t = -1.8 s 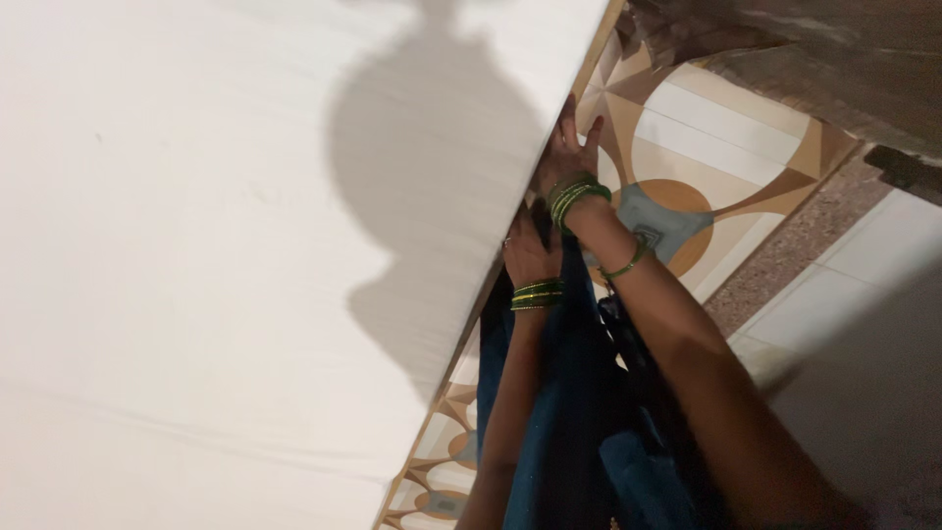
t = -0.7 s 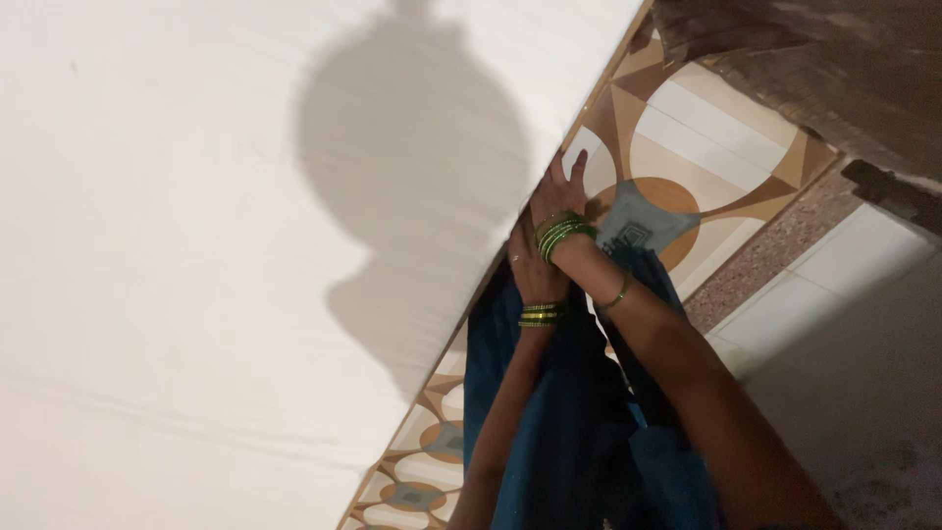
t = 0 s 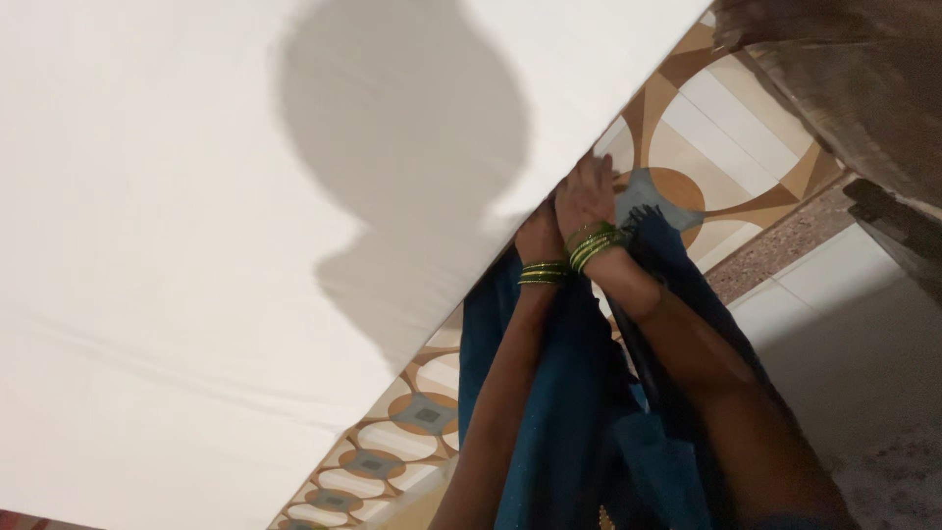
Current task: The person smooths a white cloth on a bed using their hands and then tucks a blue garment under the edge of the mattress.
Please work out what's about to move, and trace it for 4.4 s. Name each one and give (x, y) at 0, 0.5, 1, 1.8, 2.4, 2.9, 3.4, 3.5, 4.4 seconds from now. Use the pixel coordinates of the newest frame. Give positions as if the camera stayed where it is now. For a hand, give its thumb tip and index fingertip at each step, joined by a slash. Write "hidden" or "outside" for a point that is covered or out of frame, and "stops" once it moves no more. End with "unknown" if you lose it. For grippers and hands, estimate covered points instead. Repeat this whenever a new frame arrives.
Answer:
white bedsheet: (258, 221) (266, 211) (285, 229) (446, 200) (497, 132) (486, 160) (487, 161) (482, 167) (487, 193)
left hand: (563, 210)/(544, 187) (557, 236)/(538, 204) (569, 227)/(548, 194) (581, 202)/(569, 187) (520, 277)/(484, 271) (505, 281)/(493, 277) (523, 270)/(510, 266) (522, 278)/(515, 272) (508, 289)/(493, 282)
right hand: (562, 199)/(570, 173) (583, 167)/(582, 138) (576, 184)/(587, 147) (611, 182)/(601, 153) (572, 243)/(548, 204) (531, 282)/(509, 263) (535, 291)/(517, 268) (535, 300)/(507, 279) (533, 308)/(505, 289)

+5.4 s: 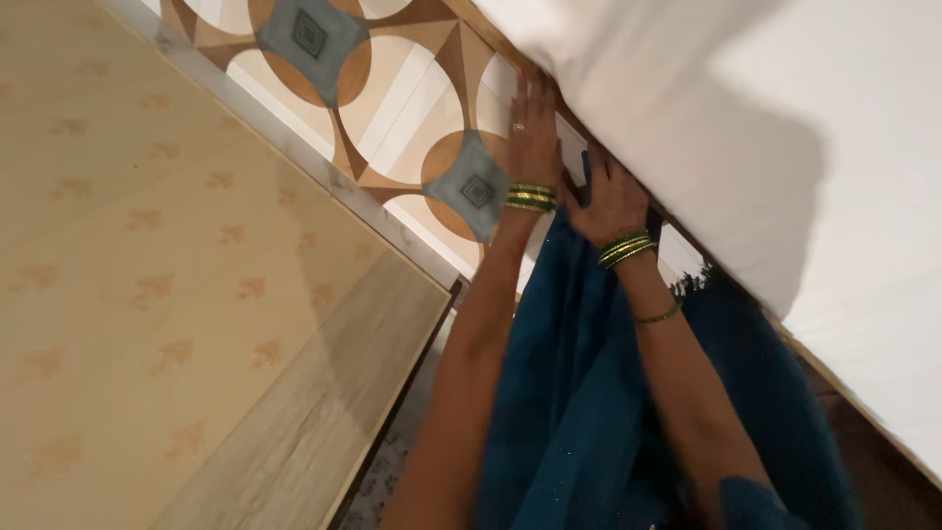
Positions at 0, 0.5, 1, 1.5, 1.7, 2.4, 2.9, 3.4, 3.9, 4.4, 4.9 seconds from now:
white bedsheet: (780, 147) (751, 181) (751, 170) (736, 147) (700, 123) (675, 117) (655, 99) (685, 67) (711, 59) (736, 55) (694, 82)
left hand: (553, 139)/(549, 81) (509, 115)/(515, 76) (528, 126)/(516, 87) (523, 125)/(517, 93) (511, 126)/(515, 91) (486, 78)/(480, 54) (499, 82)/(501, 76) (517, 83)/(523, 58) (522, 101)/(527, 72) (440, 96)/(454, 60) (456, 82)/(463, 85)
right hand: (561, 188)/(598, 137) (513, 157)/(526, 94) (499, 182)/(516, 113) (502, 188)/(527, 117) (510, 183)/(527, 111) (474, 126)/(485, 75) (460, 132)/(486, 74) (473, 139)/(496, 82) (490, 153)/(508, 110) (483, 162)/(510, 107) (436, 130)/(450, 76)

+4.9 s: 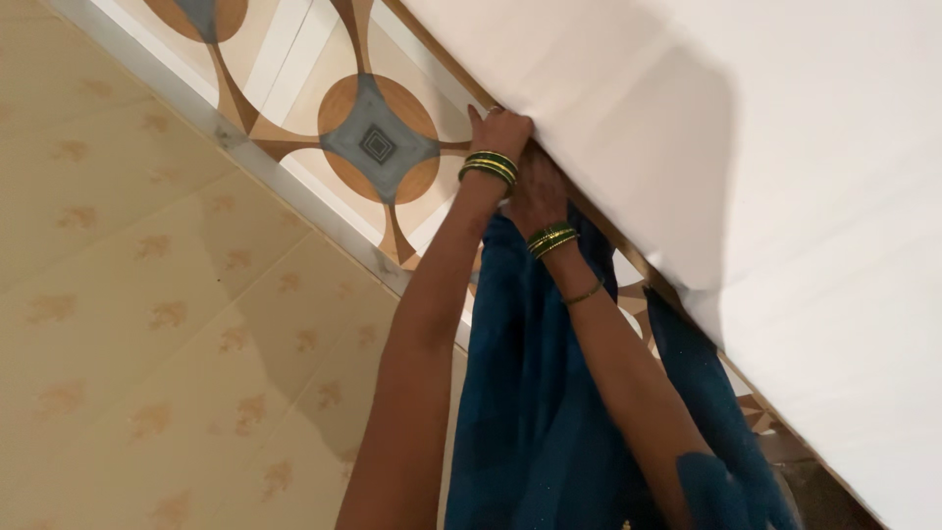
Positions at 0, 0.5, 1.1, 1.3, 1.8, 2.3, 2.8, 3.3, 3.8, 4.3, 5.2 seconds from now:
white bedsheet: (751, 169) (669, 70) (660, 59) (665, 72) (663, 85) (642, 81) (568, 58) outside outside outside (552, 88)
left hand: (512, 132)/(516, 135) (517, 114)/(520, 118) (507, 103)/(510, 102) (453, 70)/(452, 67) (456, 61)/(453, 44) (458, 71)/(450, 40) (453, 70)/(442, 36) (428, 59)/(433, 30) (427, 44)/(428, 45) (419, 54)/(433, 34) outside
right hand: (498, 182)/(521, 135) (481, 129)/(502, 110) (527, 135)/(527, 115) (529, 129)/(531, 120) (511, 141)/(520, 123) (513, 143)/(515, 120) (502, 137)/(505, 121) (489, 118)/(504, 101) (424, 69)/(458, 39) (427, 63)/(450, 48) (399, 47)/(409, 17)

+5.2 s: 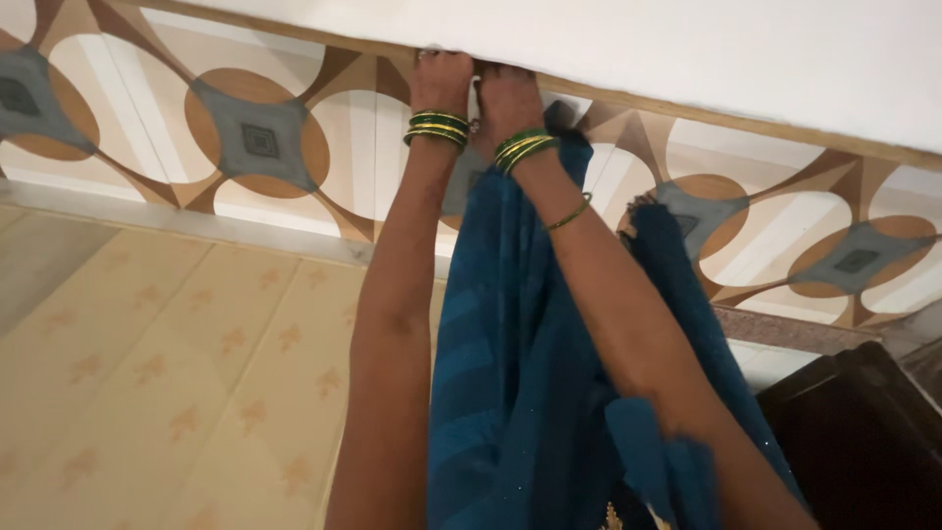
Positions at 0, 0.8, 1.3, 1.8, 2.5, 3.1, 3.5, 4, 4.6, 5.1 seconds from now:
white bedsheet: (662, 47) outside outside outside outside (371, 2) outside outside (314, 21) (365, 30)
left hand: (458, 67)/(456, 65) (446, 73)/(447, 78) (302, 68)/(299, 36) (290, 41)/(297, 34) (293, 57)/(301, 47) (307, 62)/(311, 43) (292, 71)/(297, 41) (216, 57)/(208, 26) (238, 65)/(234, 51) (209, 57)/(212, 35)
right hand: (484, 112)/(480, 79) (467, 75)/(469, 84) (402, 78)/(419, 54) (312, 46)/(315, 38) (336, 59)/(347, 61) (323, 53)/(330, 57) (359, 63)/(359, 61) (243, 62)/(257, 40) (258, 67)/(275, 67) (248, 90)/(270, 40)

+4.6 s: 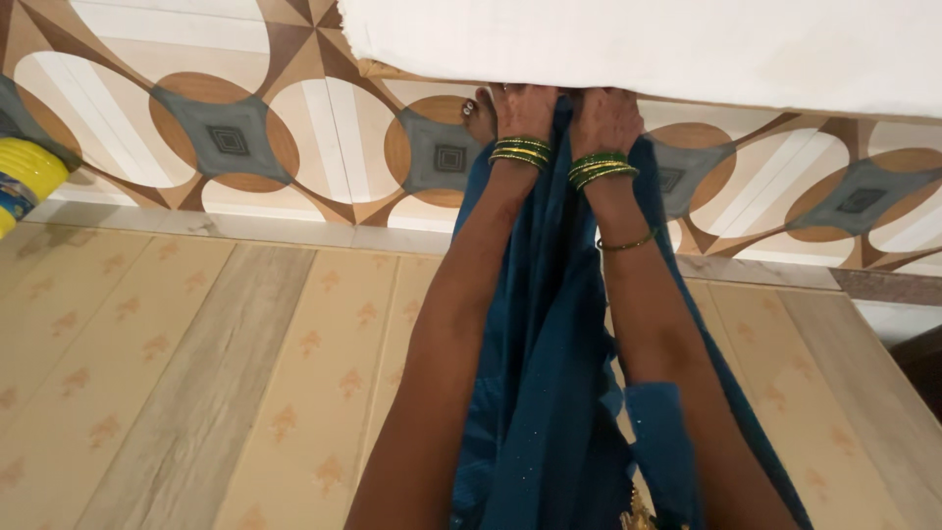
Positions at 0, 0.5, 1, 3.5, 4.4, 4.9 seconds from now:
white bedsheet: (648, 47) (741, 62) (735, 75) (772, 101) (793, 141) (382, 59)
left hand: (541, 90)/(536, 75) (527, 86)/(536, 65) (475, 112)/(476, 98) (424, 105)/(419, 90) (540, 112)/(540, 98) (633, 165)/(650, 140)
right hand: (579, 95)/(592, 94) (567, 119)/(620, 73) (495, 117)/(497, 88) (485, 111)/(479, 98) (578, 125)/(583, 121) (651, 136)/(656, 114)

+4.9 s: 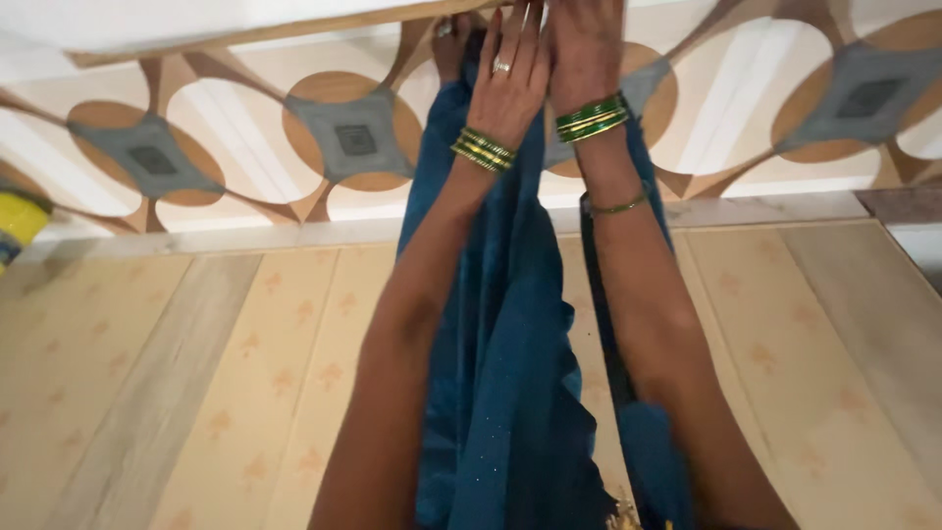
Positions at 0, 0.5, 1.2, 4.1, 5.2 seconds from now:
white bedsheet: (147, 21) outside outside outside outside
left hand: (536, 69)/(542, 29) (613, 13)/(615, 3) (598, 31)/(596, 25) (714, 25)/(734, 2) (751, 17)/(753, 4)

